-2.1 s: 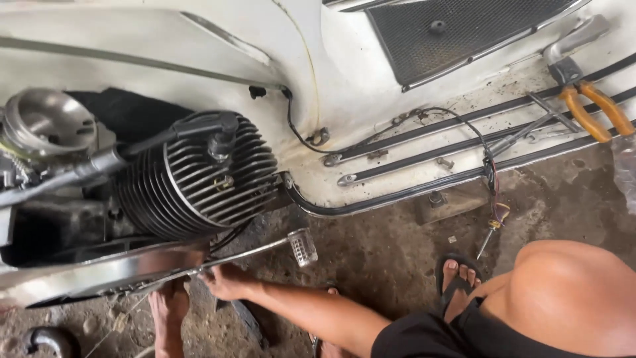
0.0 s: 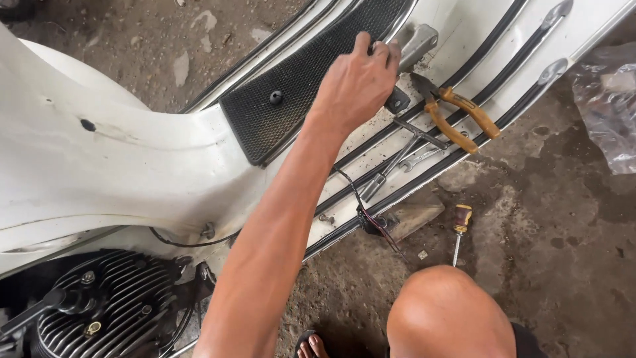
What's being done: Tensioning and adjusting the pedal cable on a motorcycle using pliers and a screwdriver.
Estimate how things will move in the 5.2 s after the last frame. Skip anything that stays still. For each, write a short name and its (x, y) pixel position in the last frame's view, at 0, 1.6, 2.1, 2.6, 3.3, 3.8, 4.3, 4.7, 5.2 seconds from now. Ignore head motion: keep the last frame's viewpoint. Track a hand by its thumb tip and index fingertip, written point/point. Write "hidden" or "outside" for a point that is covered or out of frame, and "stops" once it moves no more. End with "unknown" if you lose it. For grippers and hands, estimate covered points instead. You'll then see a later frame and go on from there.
left hand: (378, 66)/(391, 40) (372, 90)/(378, 51) (370, 99)/(377, 50) (407, 35)/(400, 35) (425, 50)/(417, 43) (422, 47)/(415, 42) (423, 46)/(414, 47) (414, 50)/(415, 43) (415, 47)/(419, 48)

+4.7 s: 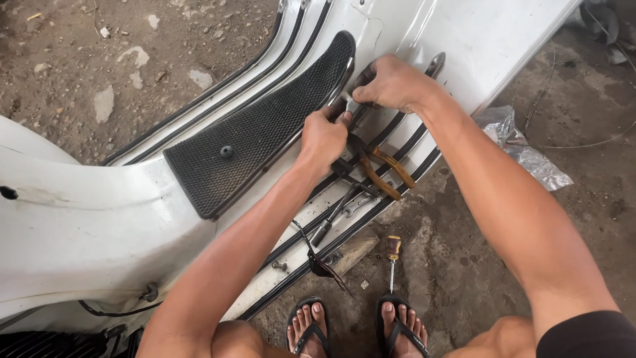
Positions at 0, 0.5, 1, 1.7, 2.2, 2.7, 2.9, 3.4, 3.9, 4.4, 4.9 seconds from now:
left hand: (345, 115)/(345, 107) (346, 113)/(349, 112) (350, 112)/(349, 105) (354, 123)/(340, 111) (355, 122)/(343, 112) (359, 120)/(346, 113) (359, 127)/(346, 116) (362, 128)/(349, 121) (361, 119)/(349, 113) (353, 116)/(341, 104) (357, 119)/(343, 109)
right hand: (353, 98)/(354, 101) (361, 83)/(369, 87) (361, 92)/(365, 100) (367, 108)/(363, 102) (366, 113)/(357, 95) (366, 116)/(358, 96) (372, 116)/(372, 105) (383, 118)/(377, 108) (370, 82)/(366, 81) (366, 87)/(361, 83) (363, 87)/(364, 87)

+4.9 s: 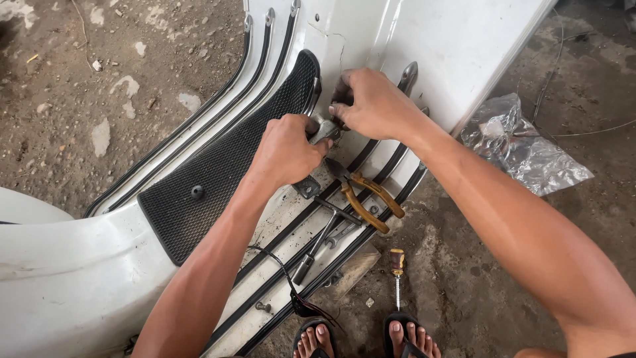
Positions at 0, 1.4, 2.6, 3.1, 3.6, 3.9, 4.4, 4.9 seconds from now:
left hand: (327, 146)/(315, 134) (327, 144)/(315, 138) (329, 153)/(313, 146) (322, 139)/(313, 134) (321, 149)/(317, 145) (321, 155)/(317, 145) (318, 152)/(313, 151) (321, 153)/(315, 155)
right hand: (331, 109)/(334, 108) (335, 103)/(336, 105) (328, 117)/(325, 119) (333, 114)/(331, 113) (331, 115)/(356, 125) (330, 119)/(357, 123) (328, 119)/(351, 125) (327, 120)/(342, 126)

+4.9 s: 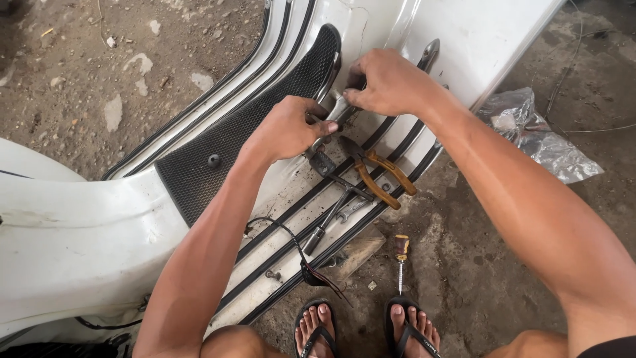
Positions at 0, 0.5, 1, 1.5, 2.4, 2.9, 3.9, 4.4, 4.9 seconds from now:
silver metal brake pedal: (336, 115) (336, 116) (336, 115) (334, 111) (328, 107) (327, 99) (337, 94) (350, 92) (334, 98)
left hand: (339, 126)/(332, 129) (341, 126)/(335, 126) (337, 128)/(332, 132) (333, 130)/(334, 122) (330, 111)/(338, 97) (346, 108)/(344, 94) (365, 104)/(321, 83) (373, 120)/(311, 92) (335, 107)/(313, 110)
right hand: (345, 96)/(360, 102) (347, 97)/(348, 100) (346, 97)/(363, 106) (352, 90)/(358, 89) (348, 86)/(356, 91) (342, 98)/(357, 90) (398, 79)/(384, 68) (342, 98)/(341, 91) (335, 97)/(339, 85)

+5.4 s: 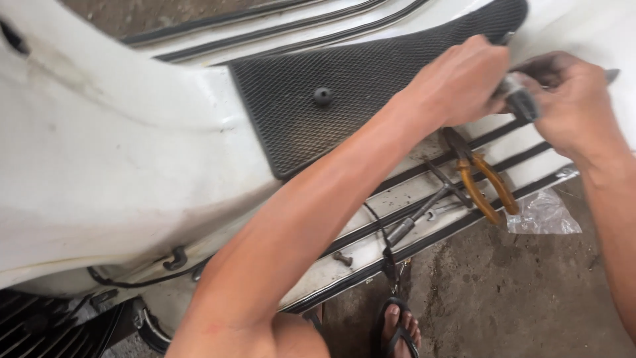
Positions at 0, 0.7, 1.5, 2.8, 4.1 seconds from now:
silver metal brake pedal: (516, 93) (479, 126) (445, 85) (484, 72) (497, 101)
thin steel pedal cable: hidden (534, 107) (626, 64) (593, 67) (562, 45)
left hand: (500, 96)/(486, 95) (488, 142)/(505, 117) (443, 81)/(448, 64) (493, 73)/(491, 55) (502, 117)/(502, 92)
right hand: (507, 77)/(517, 68) (569, 95)/(545, 93) (595, 103)/(558, 110) (581, 105)/(566, 97) (556, 83)/(539, 78)

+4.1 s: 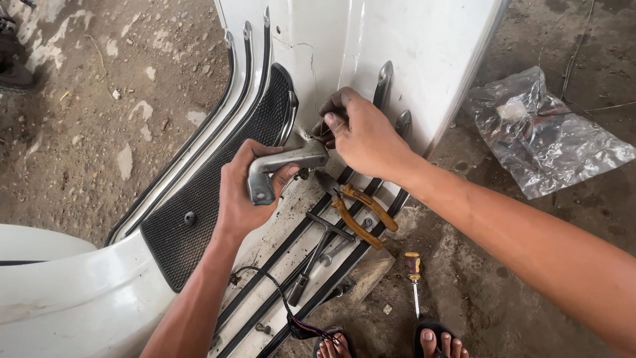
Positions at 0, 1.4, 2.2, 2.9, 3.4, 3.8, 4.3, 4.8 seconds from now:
silver metal brake pedal: (281, 162) (284, 157) (283, 159) (288, 163) (286, 165) (285, 167) (286, 166) (296, 170)
thin steel pedal cable: (314, 85) (313, 83) (313, 83) (313, 81) (314, 77) (313, 77) (314, 76) (313, 71)
left hand: (298, 168)/(281, 153) (300, 160)/(277, 152) (299, 159)/(278, 152) (294, 171)/(277, 164) (296, 172)/(284, 159) (295, 172)/(286, 160) (295, 173)/(285, 160) (299, 180)/(291, 171)
right hand: (331, 113)/(326, 112) (333, 113)/(324, 115) (326, 117)/(323, 120) (325, 118)/(324, 118) (320, 116)/(319, 116) (318, 122)/(322, 119) (318, 124)/(325, 120) (310, 122)/(318, 118)

